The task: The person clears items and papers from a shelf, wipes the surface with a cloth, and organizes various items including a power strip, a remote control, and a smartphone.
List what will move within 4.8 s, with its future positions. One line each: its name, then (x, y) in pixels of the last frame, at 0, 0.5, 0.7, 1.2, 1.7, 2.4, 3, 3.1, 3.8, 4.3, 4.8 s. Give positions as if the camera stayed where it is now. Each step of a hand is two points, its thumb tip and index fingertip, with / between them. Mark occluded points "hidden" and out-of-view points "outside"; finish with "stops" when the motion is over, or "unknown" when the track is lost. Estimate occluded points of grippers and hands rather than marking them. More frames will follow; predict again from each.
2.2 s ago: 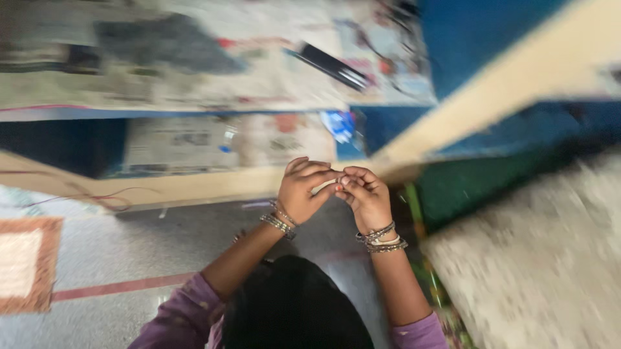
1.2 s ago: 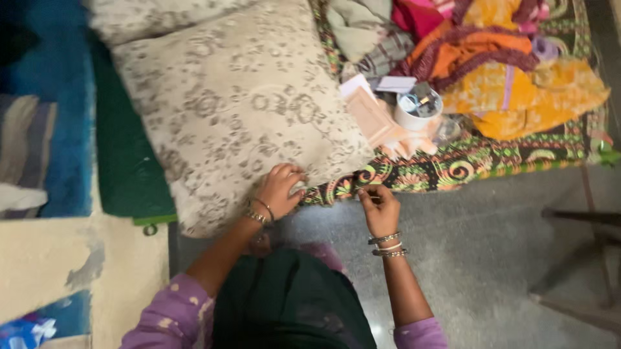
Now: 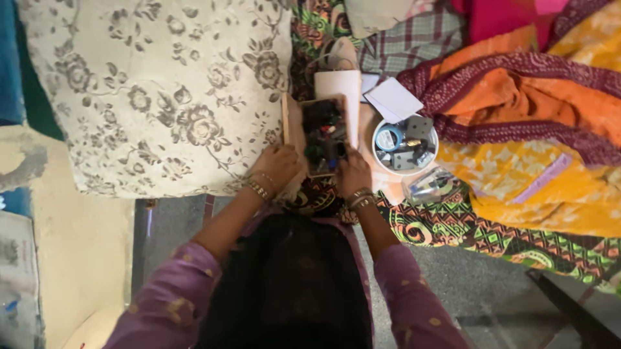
peach plastic box with hinged lid: (318, 136) (326, 144) (326, 150) (336, 141) (331, 127) stops
small blue case: hidden hidden hidden hidden (358, 149) (367, 129) (366, 124) (364, 125) (340, 202) (342, 233) (339, 216)
left hand: (290, 172)/(292, 169) (289, 187)/(292, 181) (291, 191)/(294, 185) (302, 183)/(301, 171) (344, 158)/(346, 154) (367, 140)/(356, 134) (356, 134)/(362, 118) (357, 139)/(357, 119) (342, 223)/(353, 191) (343, 236)/(352, 216) (333, 221)/(351, 195)
right hand: (339, 170)/(341, 164) (334, 184)/(335, 182) (332, 191)/(319, 184) (340, 179)/(347, 171) (384, 149)/(382, 150) (381, 151)/(380, 150) (381, 153)/(379, 152) (385, 152)/(385, 150) (341, 221)/(353, 195) (327, 275)/(348, 242) (353, 283)/(370, 253)

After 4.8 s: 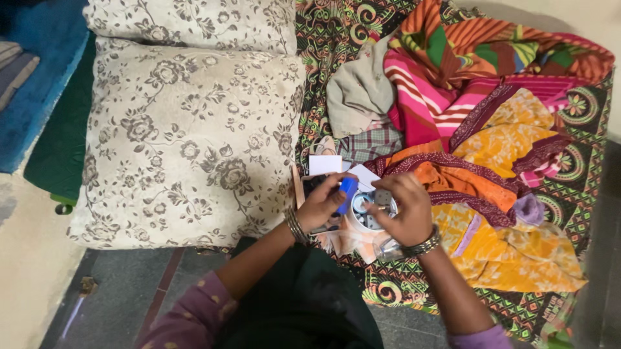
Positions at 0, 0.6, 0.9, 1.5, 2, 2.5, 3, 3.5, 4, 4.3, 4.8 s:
small blue case: (346, 194) (347, 186) (349, 188) (356, 188) (356, 186) (357, 189) (349, 189) (317, 195) hidden hidden hidden
left hand: (345, 193)/(351, 184) (349, 187)/(352, 173) (345, 191)/(356, 178) (342, 179)/(348, 178) (338, 178)/(350, 172) (347, 182)/(353, 170) (340, 197)/(336, 174) (267, 222)/(264, 202) (127, 333)/(112, 319) outside outside
right hand: (369, 206)/(377, 187) (347, 200)/(358, 182) (353, 204)/(362, 186) (364, 194)/(360, 177) (379, 189)/(388, 171) (368, 201)/(367, 182) (350, 196)/(356, 184) (320, 204)/(323, 189) (143, 296)/(110, 298) outside outside

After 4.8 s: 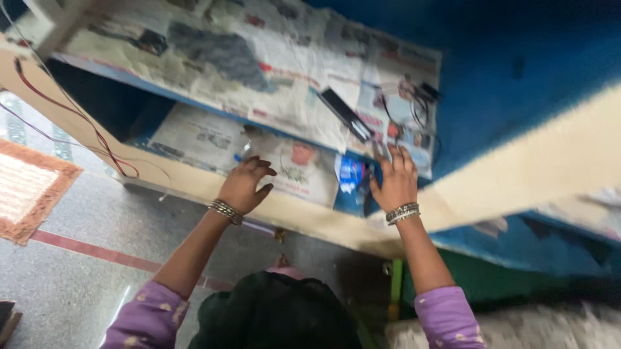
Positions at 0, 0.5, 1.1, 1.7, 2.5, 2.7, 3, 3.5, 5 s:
grey zigzag cloth: (221, 56) (221, 56) (201, 17) outside stops
bundle of magazine pages: hidden outside outside outside (169, 18) (171, 30) (147, 27) outside (213, 86)
left hand: (270, 186)/(272, 172) (225, 89)/(220, 68) (218, 70)/(214, 44) (155, 44)/(152, 29) (148, 32)/(144, 23) (137, 31)/(142, 26) (110, 21)/(121, 14) outside/(103, 12) (187, 86)/(209, 71)
right hand: (373, 177)/(378, 154) (308, 139)/(318, 107) (236, 36)/(240, 29) (185, 21)/(187, 8) (131, 68)/(114, 49) (186, 36)/(189, 11) (184, 29)/(204, 22) (184, 18)/(191, 10) (226, 86)/(225, 80)

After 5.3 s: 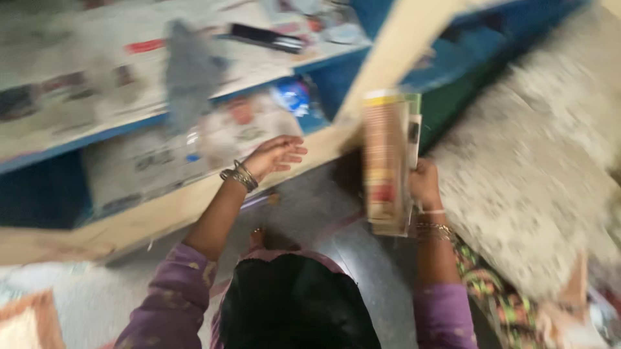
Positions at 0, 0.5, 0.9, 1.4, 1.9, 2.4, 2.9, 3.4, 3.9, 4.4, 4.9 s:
grey zigzag cloth: (190, 76) (190, 76) (190, 76) (190, 76) (190, 76) (190, 76) (190, 76) (190, 76) (163, 67) (11, 99) (45, 96)
bundle of magazine pages: (390, 163) (492, 209) (568, 265) outside outside outside hidden hidden hidden hidden hidden
long black remote-like device: (267, 38) (267, 38) (267, 38) (267, 38) (267, 38) (267, 38) (267, 38) (267, 38) (221, 36) (189, 7) (150, 24)
left hand: (290, 151)/(299, 146) (449, 197)/(448, 179) (536, 247)/(533, 246) (574, 267)/(571, 262) (601, 253)/(618, 237) (499, 234)/(520, 214) (323, 267)/(309, 233) (229, 217)/(194, 193) (180, 116)/(155, 95) outside (40, 91)/(34, 83)
right hand: (403, 170)/(398, 161) (535, 234)/(531, 232) (574, 308)/(578, 306) (606, 321)/(611, 320) (583, 288)/(573, 285) (549, 233)/(581, 212) (357, 237)/(359, 202) (294, 161)/(277, 126) (241, 60)/(230, 26) (212, 32)/(207, 6) (47, 96)/(10, 73)

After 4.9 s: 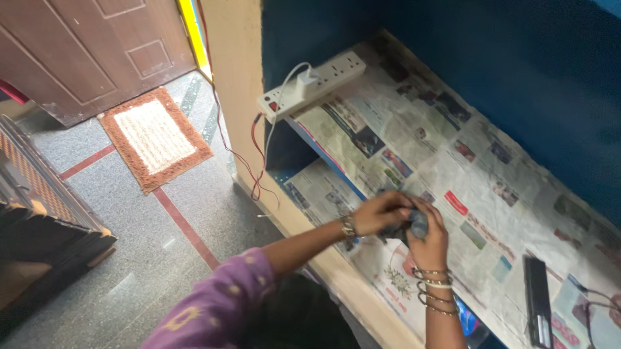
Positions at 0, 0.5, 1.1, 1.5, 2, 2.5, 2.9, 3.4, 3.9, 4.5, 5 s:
grey zigzag cloth: (406, 222) (450, 187) (443, 184) stops
white power strip: (311, 86) (305, 78) (342, 116) (349, 133) (369, 137) (386, 133) (376, 125) (367, 129) stops
white charger with cable: (308, 83) (308, 83) (335, 155) (337, 200) (350, 193) (400, 215) (399, 244) (421, 248) (371, 261) (461, 311) (442, 346)
left hand: (407, 214)/(410, 205) (276, 103)/(259, 83) (306, 178)/(299, 158) (333, 177)/(334, 149) (345, 178)/(346, 150) (355, 171)/(348, 159) (388, 129)/(372, 125) (420, 177)/(431, 134) (363, 271)/(375, 265) (480, 341)/(505, 326) outside
right hand: (406, 223)/(416, 200) (426, 211)/(459, 191) (361, 149)/(362, 138) (339, 168)/(341, 154) (333, 191)/(344, 180) (394, 209)/(394, 204) (389, 247)/(400, 233) (412, 256)/(428, 239) (409, 333)/(407, 314) (453, 319)/(442, 336) (543, 343)/(546, 341)

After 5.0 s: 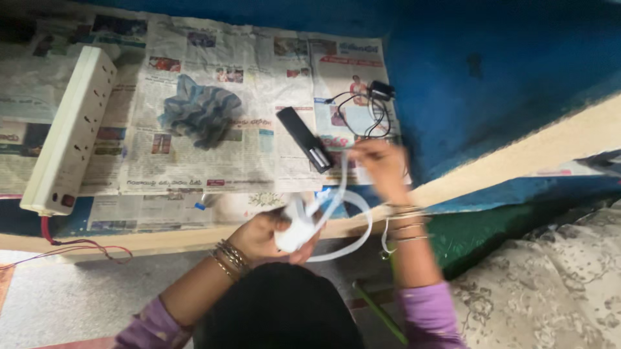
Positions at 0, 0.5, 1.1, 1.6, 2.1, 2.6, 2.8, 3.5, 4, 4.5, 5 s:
white charger with cable: (296, 229) (343, 218) (338, 223) (255, 180) (290, 214) (379, 294) (445, 348) outside outside outside hidden
black charger with cable: (380, 91) (380, 91) (380, 91) (385, 109) (329, 258) (356, 319) outside outside outside outside hidden
left hand: (283, 225)/(318, 227) (354, 222)/(360, 208) (343, 243)/(354, 226) (245, 171)/(263, 161) (294, 216)/(305, 204) (386, 308)/(387, 286) (445, 336)/(448, 339) outside outside outside outside
right hand: (352, 154)/(354, 150) (387, 185)/(389, 179) (354, 184)/(352, 179) (359, 147)/(361, 141) (342, 224)/(341, 219) (402, 309)/(389, 302) outside outside outside outside outside

